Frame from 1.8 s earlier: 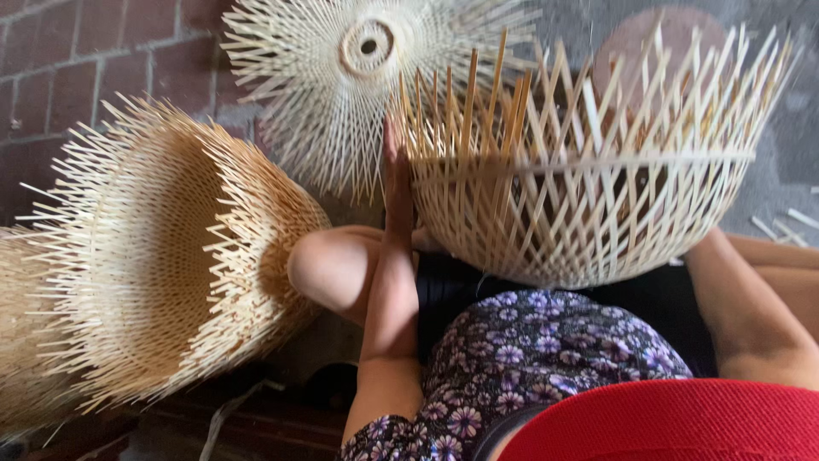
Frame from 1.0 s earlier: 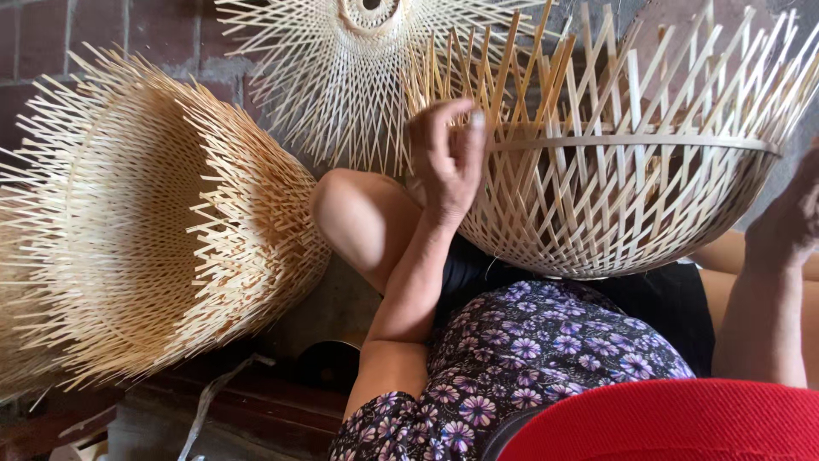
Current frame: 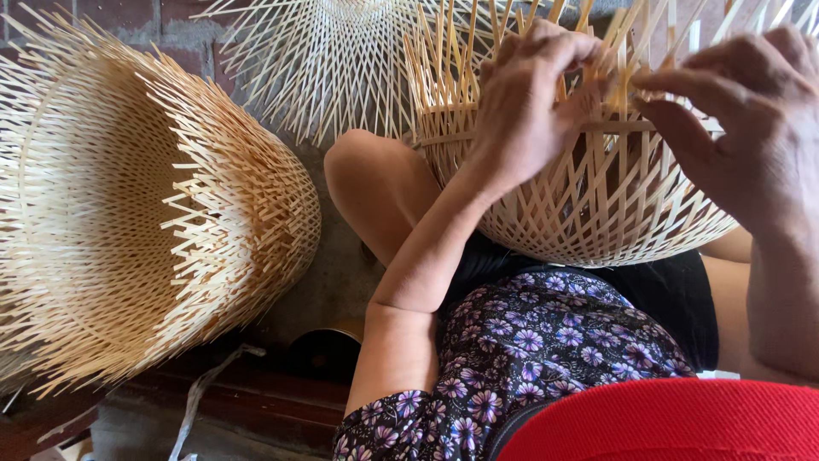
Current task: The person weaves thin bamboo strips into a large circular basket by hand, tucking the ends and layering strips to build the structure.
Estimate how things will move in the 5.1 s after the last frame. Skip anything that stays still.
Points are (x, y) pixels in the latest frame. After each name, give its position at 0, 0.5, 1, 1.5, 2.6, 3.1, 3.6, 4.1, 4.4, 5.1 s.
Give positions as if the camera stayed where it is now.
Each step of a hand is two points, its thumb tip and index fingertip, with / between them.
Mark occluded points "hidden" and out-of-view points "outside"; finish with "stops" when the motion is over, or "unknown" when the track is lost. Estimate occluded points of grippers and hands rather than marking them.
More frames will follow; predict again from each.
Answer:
open-weave bamboo basket: (608, 143) (614, 146) (601, 142) (604, 142) (607, 147) (620, 147) (621, 142) (617, 131) (614, 127) (604, 128)
left hand: (608, 86)/(595, 61) (600, 98)/(595, 78) (605, 92)/(595, 70) (605, 84)/(601, 65) (633, 102)/(631, 85) (620, 105)/(608, 72) (576, 98)/(565, 63) (580, 239)/(568, 160) (577, 243)/(574, 162) (551, 200)/(556, 166)
right hand: (658, 119)/(657, 91) (603, 121)/(637, 78) (634, 105)/(653, 84) (628, 103)/(654, 77) (658, 95)/(660, 85) (750, 126)/(767, 113) (726, 175)/(734, 170) (608, 204)/(618, 208) (613, 202)/(621, 208) (618, 201)/(629, 213)

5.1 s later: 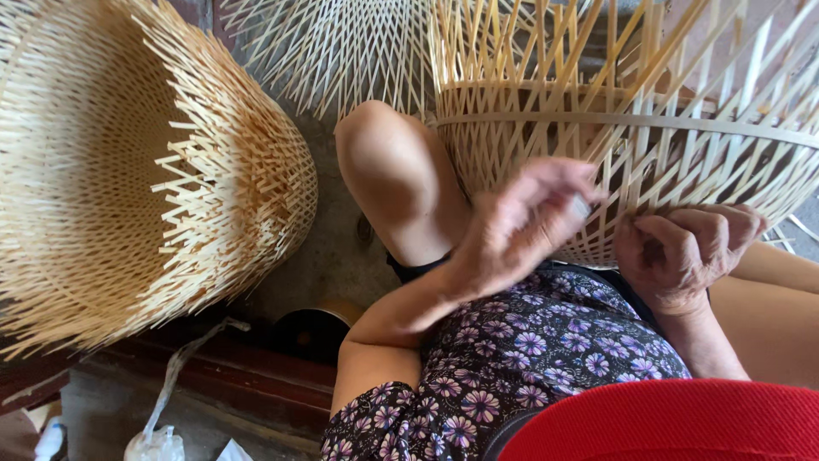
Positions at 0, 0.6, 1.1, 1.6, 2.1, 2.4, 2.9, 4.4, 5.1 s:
left hand: (574, 210)/(584, 176) (577, 167)/(565, 158) (564, 102)/(552, 86) (578, 108)/(563, 90) (644, 103)/(626, 96) (638, 109)/(627, 93) (637, 85)/(637, 31) (581, 95)/(587, 56) (562, 88)/(552, 73)
right hand: (633, 216)/(644, 230) (608, 211)/(653, 164) (704, 163)/(725, 150) (758, 165)/(756, 156) (756, 165)/(760, 161) (665, 131)/(684, 112) (663, 107)/(678, 96) (591, 93)/(606, 61) (566, 103)/(591, 66)

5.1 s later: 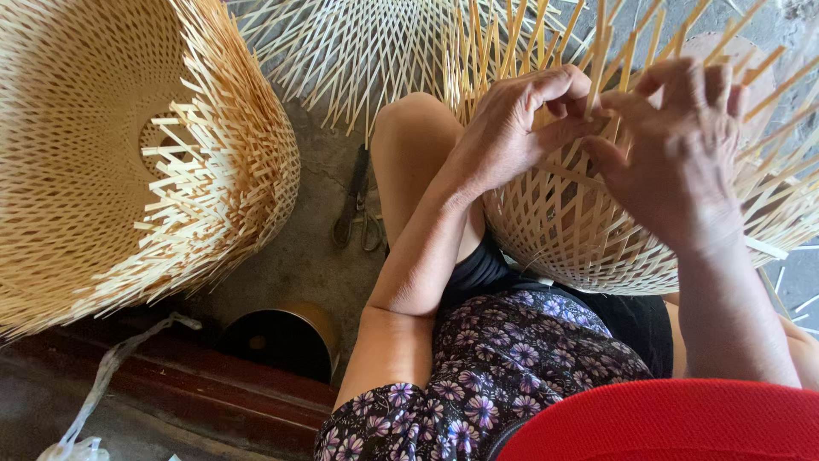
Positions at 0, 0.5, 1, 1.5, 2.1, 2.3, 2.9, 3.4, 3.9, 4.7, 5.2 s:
open-weave bamboo basket: (642, 173) (631, 173) (631, 172) (634, 175) (637, 177) (632, 182) (651, 187) (643, 191) (643, 191) (653, 193) (636, 185)
left hand: (594, 123)/(590, 108) (600, 112)/(595, 87) (605, 106)/(610, 86) (599, 129)/(601, 37) (613, 125)/(624, 68) (619, 117)/(624, 59) (615, 111)/(589, 49) (621, 165)/(609, 156) (637, 220)/(618, 218) (626, 169)/(615, 139) (569, 179)/(566, 91)
right hand: (588, 138)/(616, 108) (598, 137)/(620, 125) (652, 135)/(683, 94) (620, 171)/(646, 134) (616, 167)/(664, 131) (659, 208)/(702, 189) (691, 225)/(790, 179) (692, 225)/(768, 182) (679, 225)/(757, 183) (685, 226)/(766, 182) (715, 222)/(763, 180)

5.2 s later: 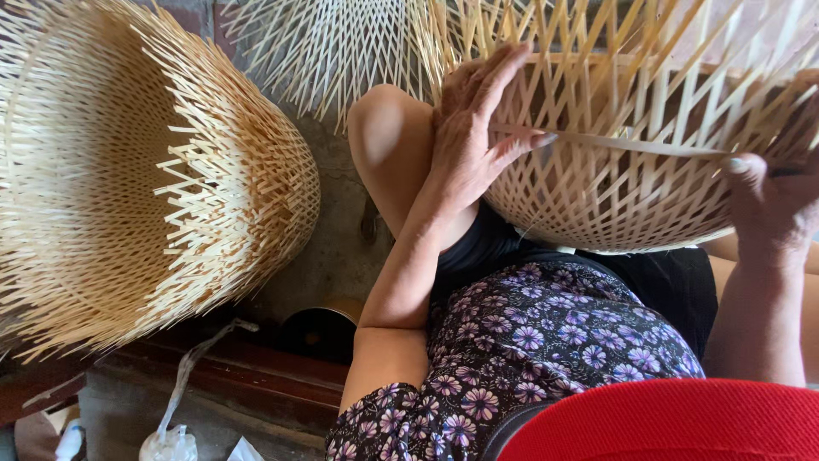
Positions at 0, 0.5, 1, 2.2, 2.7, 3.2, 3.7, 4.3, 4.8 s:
open-weave bamboo basket: (627, 134) (650, 149) (654, 143) (663, 140) (672, 144) (668, 117) (676, 105) (675, 136) (663, 148)
left hand: (551, 142)/(520, 54) (611, 163)/(596, 62) (613, 144)/(592, 39) (587, 160)/(576, 104) (598, 138)/(573, 13) (588, 110)/outside (609, 118)/outside (623, 130)/(615, 45) (678, 116)/(681, 91)
right hand: (727, 158)/(786, 98) outside outside outside outside outside outside outside (709, 126)/(723, 109)

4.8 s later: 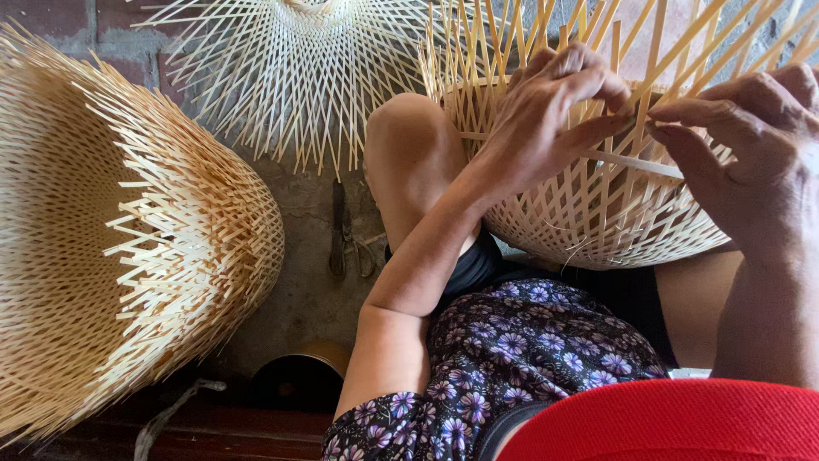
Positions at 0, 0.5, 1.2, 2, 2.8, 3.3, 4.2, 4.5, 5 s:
open-weave bamboo basket: (617, 154) (613, 153) (607, 150) (618, 149) (618, 153) (624, 151) (631, 161) (640, 158) (648, 168)
left hand: (626, 125)/(625, 102) (615, 93)/(607, 39) (588, 91)/(566, 44) (577, 88)/(579, 28) (564, 118)/(556, 83) (565, 116)/(552, 86) (539, 160)/(513, 59) (560, 139)/(522, 34) (631, 230)/(639, 156)
right hand: (653, 131)/(662, 115) (628, 128)/(655, 116) (608, 116)/(625, 101) (601, 101)/(618, 95) (605, 115)/(614, 86) (578, 96)/(604, 76) (802, 165)/outside (798, 158)/outside (797, 161)/(806, 122)

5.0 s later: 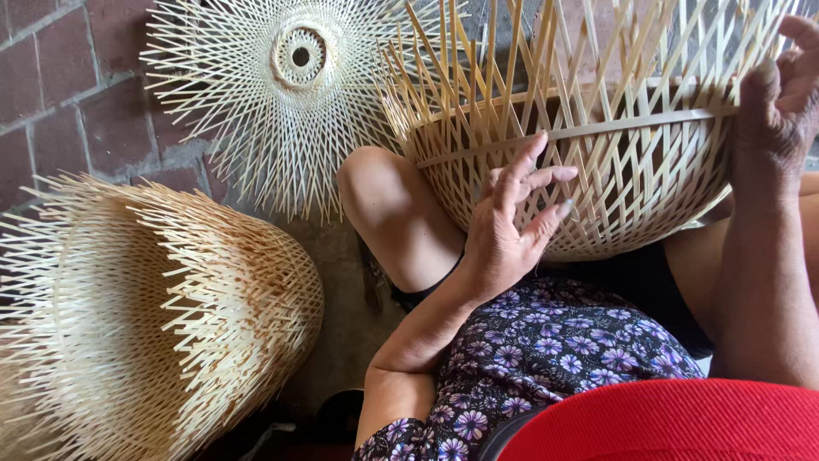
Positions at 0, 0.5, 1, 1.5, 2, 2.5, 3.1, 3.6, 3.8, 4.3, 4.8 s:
open-weave bamboo basket: (589, 141) (589, 140) (586, 138) (582, 140) (575, 140) (565, 143) (559, 149) (562, 142) (563, 144) (556, 134) (578, 113)
left hand: (569, 207)/(535, 144) (569, 213)/(538, 146) (590, 246)/(552, 159) (543, 196)/(515, 152) (506, 175)/(479, 136) (517, 188)/(495, 139) (518, 242)/(500, 183) (518, 229)/(516, 188) (436, 152)/(402, 130) (386, 139)/(368, 118) (406, 103)/(394, 77)
right hand: (755, 89)/(781, 36) (748, 93)/(770, 37) (741, 94)/(755, 40) (754, 91)/(744, 63) (762, 88)/(728, 73) (746, 89)/(721, 76) (743, 98)/(719, 88) (749, 98)/(724, 87) (750, 101)/(725, 90) (744, 90)/(719, 81) (778, 75)/(748, 64)

